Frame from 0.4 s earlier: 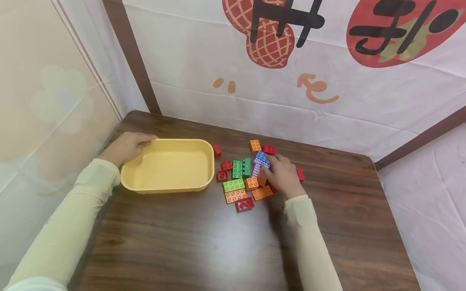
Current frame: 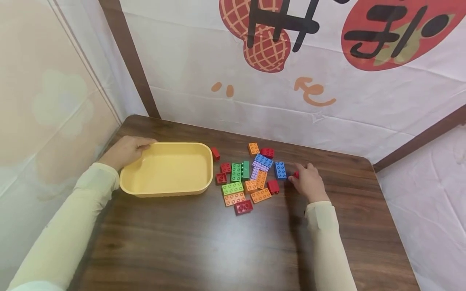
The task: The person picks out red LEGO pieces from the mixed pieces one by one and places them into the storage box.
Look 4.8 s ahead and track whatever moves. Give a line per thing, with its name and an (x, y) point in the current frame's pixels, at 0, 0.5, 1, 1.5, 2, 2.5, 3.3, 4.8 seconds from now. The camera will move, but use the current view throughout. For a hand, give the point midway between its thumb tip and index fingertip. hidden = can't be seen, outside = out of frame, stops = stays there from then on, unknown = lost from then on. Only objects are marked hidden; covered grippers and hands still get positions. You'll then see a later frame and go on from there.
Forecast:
small red LEGO brick: (296, 175) (298, 177) (298, 177) (291, 164) (261, 150) (227, 145) (161, 152) (149, 168)
right hand: (282, 171) (287, 175) (287, 176) (279, 163) (247, 150) (212, 145) (151, 153) (140, 163)

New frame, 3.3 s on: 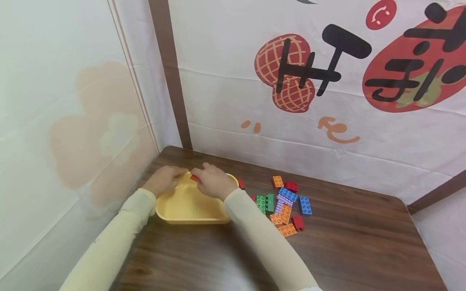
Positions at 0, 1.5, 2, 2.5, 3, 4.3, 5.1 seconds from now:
small red LEGO brick: (194, 178) (181, 192) stops
right hand: (186, 178) (175, 187) (173, 190) (179, 183) (188, 174) (246, 171) (275, 172)

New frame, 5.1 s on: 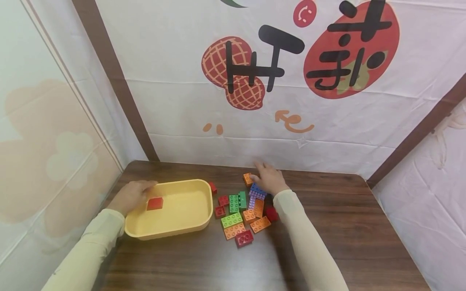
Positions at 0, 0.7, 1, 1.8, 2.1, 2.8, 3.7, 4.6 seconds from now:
small red LEGO brick: (261, 182) (261, 181) (263, 181) (266, 177) (266, 174) (263, 171) (251, 168) (238, 169)
right hand: (242, 169) (253, 180) (255, 180) (257, 177) (257, 175) (253, 173) (241, 170) (229, 169)

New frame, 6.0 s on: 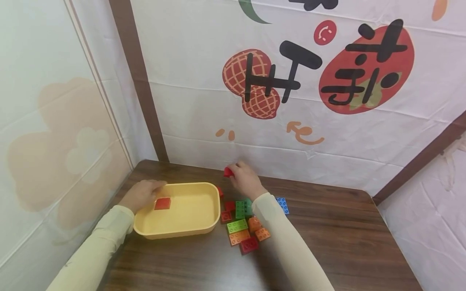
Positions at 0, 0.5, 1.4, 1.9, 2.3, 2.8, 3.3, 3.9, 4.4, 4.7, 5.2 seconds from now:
small red LEGO brick: (228, 172) (222, 171) (209, 175) (200, 177) (191, 180) (184, 185) (181, 192) (181, 199) stops
right hand: (219, 173) (214, 172) (200, 175) (191, 177) (184, 179) (177, 184) (173, 192) (174, 198) (177, 203) (176, 203) (170, 200)

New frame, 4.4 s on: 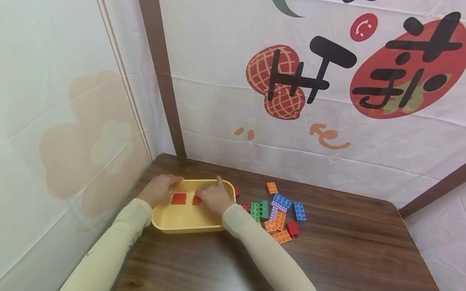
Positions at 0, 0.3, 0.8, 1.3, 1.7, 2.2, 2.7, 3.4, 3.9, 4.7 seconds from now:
right hand: (191, 200) (190, 200) (185, 197) (189, 193) (192, 186) unknown

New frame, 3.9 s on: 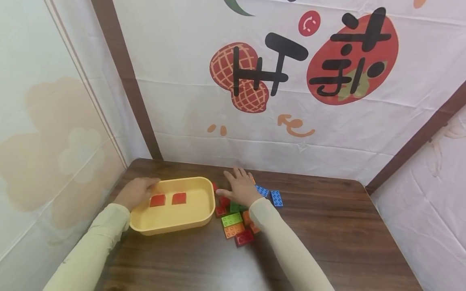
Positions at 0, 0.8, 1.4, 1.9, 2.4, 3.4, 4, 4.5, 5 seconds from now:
small red LEGO brick: (224, 201) (224, 201) (224, 196) (223, 197) (225, 187) (218, 182) (207, 182) (199, 185) (194, 188)
right hand: (211, 181) (214, 189) (211, 192) (210, 198) (213, 186) (207, 182) (195, 182) (187, 186) (182, 189)

